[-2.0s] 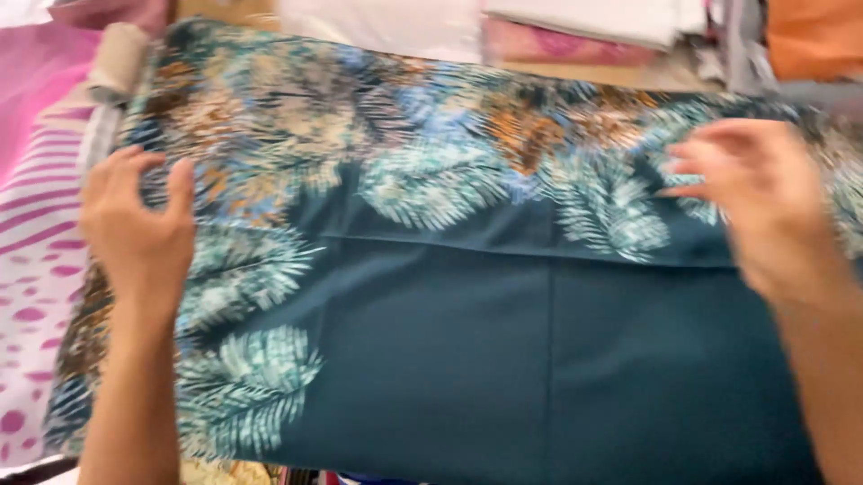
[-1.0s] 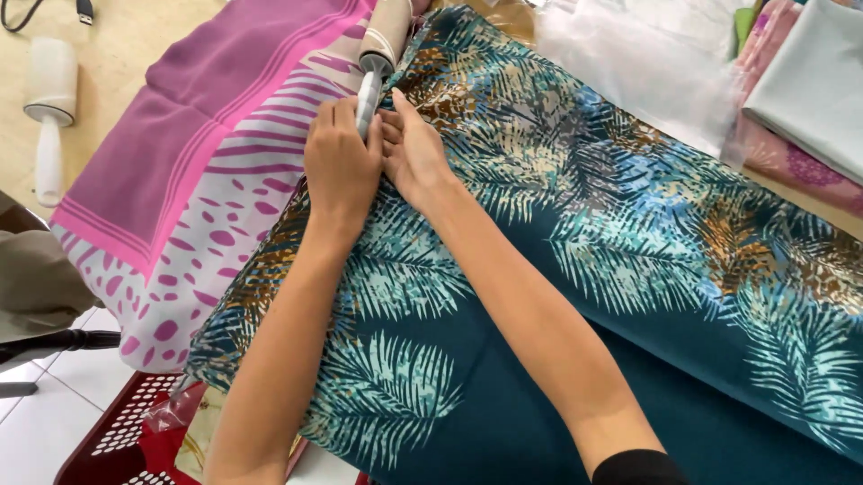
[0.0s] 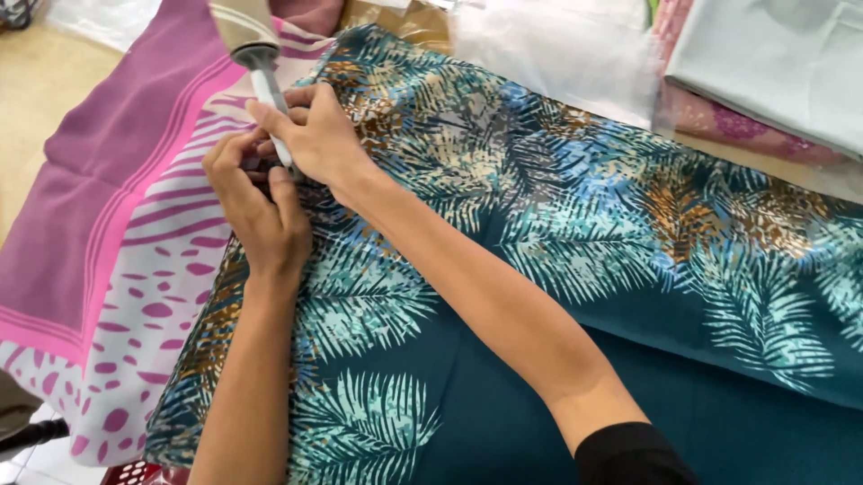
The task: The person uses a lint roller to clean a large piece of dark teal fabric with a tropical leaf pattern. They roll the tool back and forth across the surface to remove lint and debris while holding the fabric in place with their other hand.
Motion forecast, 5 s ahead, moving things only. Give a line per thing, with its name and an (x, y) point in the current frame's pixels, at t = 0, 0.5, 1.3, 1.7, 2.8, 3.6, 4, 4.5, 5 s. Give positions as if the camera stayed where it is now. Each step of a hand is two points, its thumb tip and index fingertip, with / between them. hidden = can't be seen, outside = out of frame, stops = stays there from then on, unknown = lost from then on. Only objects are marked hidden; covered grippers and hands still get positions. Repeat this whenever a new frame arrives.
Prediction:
lint roller with beige roll and white handle: (252, 46) (328, 9) (396, 126) (424, 40) (384, 109) (394, 109) (381, 122) (408, 116) (519, 92)
left hand: (281, 168)/(255, 133) (336, 173)/(307, 131) (356, 171)/(338, 134) (366, 166)/(349, 127) (360, 167)/(332, 124) (361, 125)/(351, 93) (330, 113)/(332, 84) (346, 111)/(339, 72) (348, 110)/(341, 71)
right hand: (258, 113)/(291, 104) (346, 86)/(341, 62) (436, 135)/(465, 152) (451, 64)/(484, 74) (410, 158)/(429, 193) (420, 151)/(438, 173) (401, 151)/(424, 174) (431, 164)/(453, 191) (526, 136)/(539, 173)

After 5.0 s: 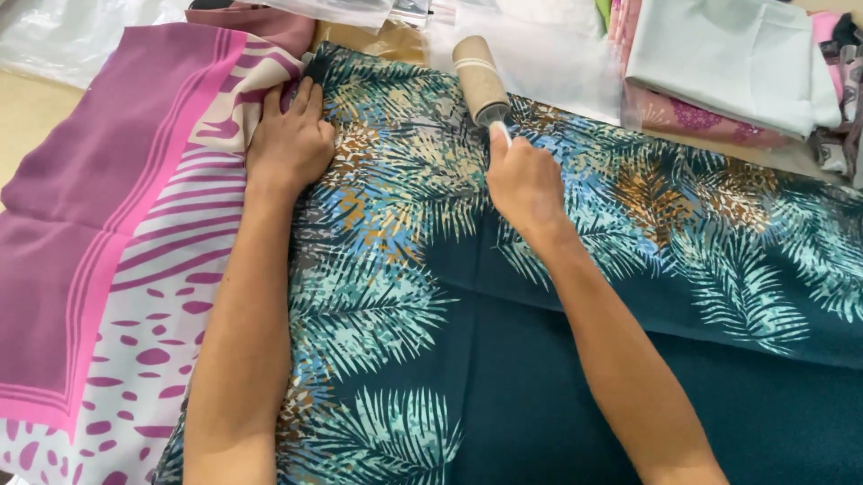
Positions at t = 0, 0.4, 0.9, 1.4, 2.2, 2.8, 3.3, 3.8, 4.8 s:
lint roller with beige roll and white handle: (485, 96) (381, 171) (460, 133) (431, 173) (425, 172) (351, 232) (464, 126) (379, 148) (411, 228)
left hand: (324, 123)/(313, 87) (326, 120)/(322, 87) (323, 119)/(316, 84) (323, 115)/(317, 85) (322, 117)/(320, 85) (320, 119)/(320, 90) (319, 120)/(316, 87) (315, 122)/(308, 89) (380, 144)/(378, 107)
right hand: (493, 136)/(506, 170) (408, 213)/(432, 236) (473, 181)/(485, 212) (450, 219)/(468, 245) (454, 215)/(479, 237) (397, 268)/(429, 284) (492, 162)/(510, 193) (421, 179)/(450, 200) (411, 289)/(427, 306)

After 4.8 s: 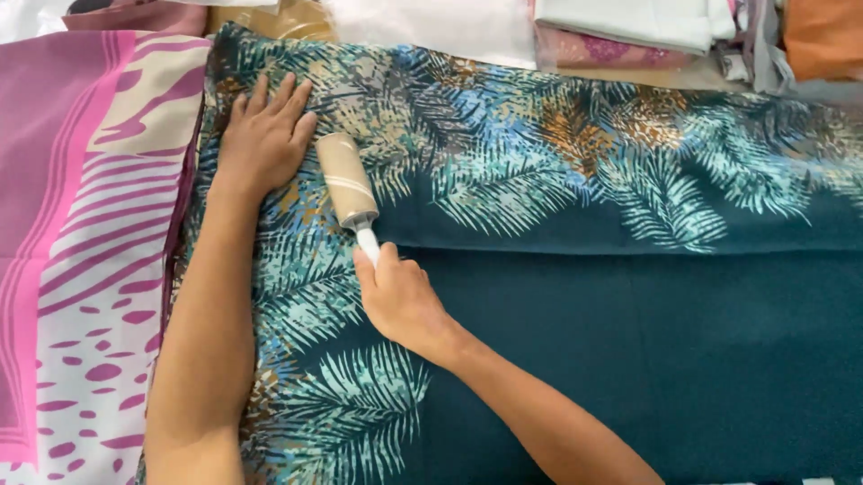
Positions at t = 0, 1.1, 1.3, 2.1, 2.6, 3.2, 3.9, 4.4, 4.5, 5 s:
lint roller with beige roll and white handle: (352, 198) (456, 209) (536, 201) (509, 234) (412, 200) (478, 102) (446, 148) (449, 145) (440, 145) (541, 124)
left hand: (311, 120)/(303, 83) (354, 137)/(346, 96) (352, 135)/(344, 94) (407, 178)/(398, 139) (315, 114)/(304, 57) (326, 131)/(286, 85) (306, 67)/(272, 16) (369, 92)/(359, 48) (382, 102)/(379, 59) (395, 114)/(393, 76)
right hand: (360, 257)/(381, 274) (462, 261)/(461, 290) (536, 247)/(526, 274) (519, 283)/(519, 315) (442, 253)/(450, 266) (489, 137)/(494, 167) (470, 173)/(474, 217) (469, 179)/(469, 222) (462, 178)/(460, 216) (549, 155)/(539, 196)

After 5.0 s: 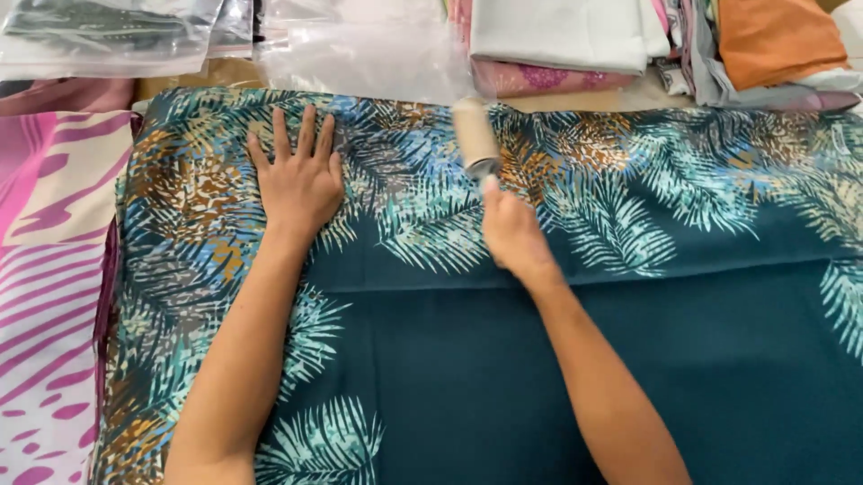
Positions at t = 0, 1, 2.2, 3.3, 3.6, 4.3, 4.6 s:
lint roller with beige roll and white handle: (479, 151) (517, 144) (564, 146) (564, 190) (415, 269) (513, 262) (454, 268)
left hand: (335, 153)/(330, 116) (339, 156)/(310, 110) (345, 164)/(331, 124) (341, 160)/(330, 123) (340, 156)/(326, 115) (337, 154)/(320, 115) (382, 212)/(383, 173)
right hand: (489, 181)/(488, 219) (528, 171)/(523, 208) (569, 177)/(570, 205) (578, 242)/(573, 265) (446, 320)/(462, 332) (534, 324)/(537, 334) (480, 319)/(490, 334)

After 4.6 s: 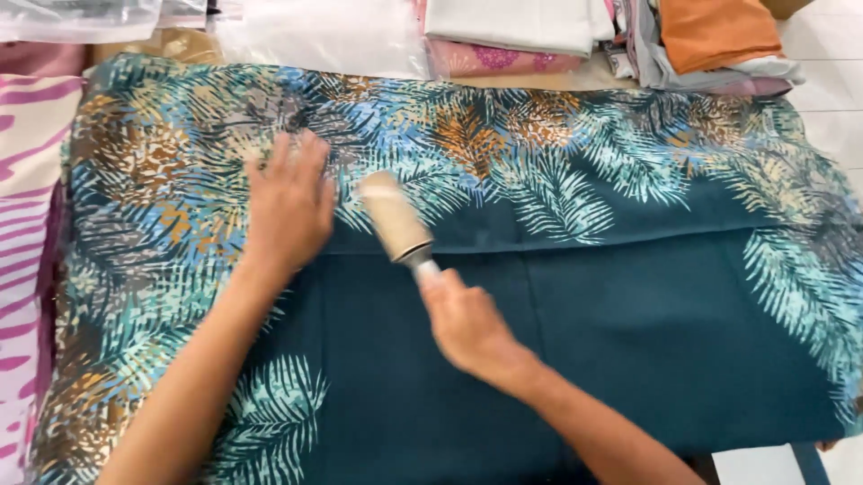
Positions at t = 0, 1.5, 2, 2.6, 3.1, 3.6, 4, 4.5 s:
lint roller with beige roll and white handle: (403, 234) (532, 198) (494, 213) (420, 236) (531, 215) (451, 232) (544, 219) (501, 244)
left hand: (330, 181)/(328, 140) (442, 193)/(450, 143) (398, 154)/(386, 107) (382, 259)/(358, 175) (358, 220)/(333, 150) (273, 164)/(227, 119) (276, 156)/(224, 115) (400, 251)/(388, 189)
right hand: (428, 282)/(440, 298) (536, 247)/(507, 266) (508, 262)/(494, 287) (443, 282)/(461, 302) (539, 260)/(545, 286) (471, 280)/(490, 295) (555, 271)/(566, 295) (521, 291)/(538, 311)

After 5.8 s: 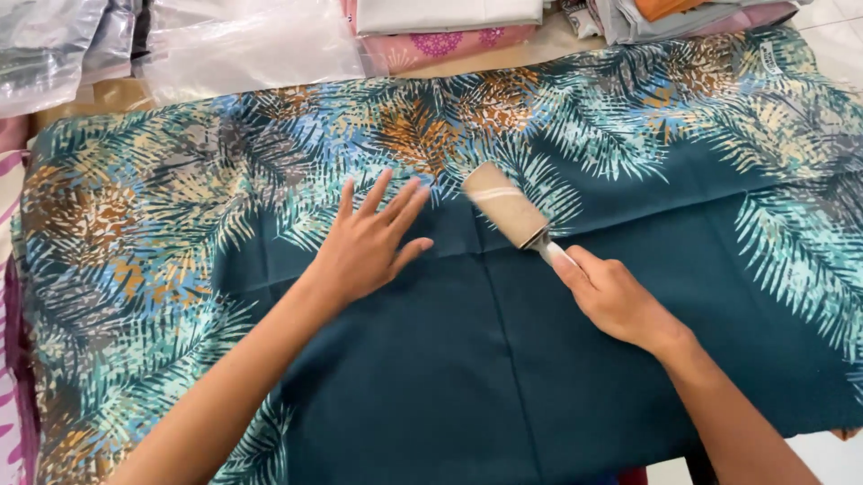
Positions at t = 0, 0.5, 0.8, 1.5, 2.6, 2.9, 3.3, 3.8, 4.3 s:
lint roller with beige roll and white handle: (518, 220) (487, 206) (491, 153) (562, 183) (561, 198) (535, 215) (542, 215) (473, 239) (549, 203)
left hand: (432, 244)/(428, 190) (445, 274)/(396, 196) (446, 272)/(394, 196) (444, 268)/(398, 194) (488, 190)/(456, 203) (477, 249)/(462, 198) (476, 259)/(445, 188) (389, 198)/(379, 157) (374, 196)/(360, 164)
right hand: (557, 257)/(567, 290) (543, 209)/(535, 202) (544, 181)/(550, 184) (608, 220)/(628, 242) (607, 225)/(611, 271) (564, 262)/(588, 291) (564, 261)/(594, 282) (501, 294)/(532, 299) (561, 253)/(585, 275)

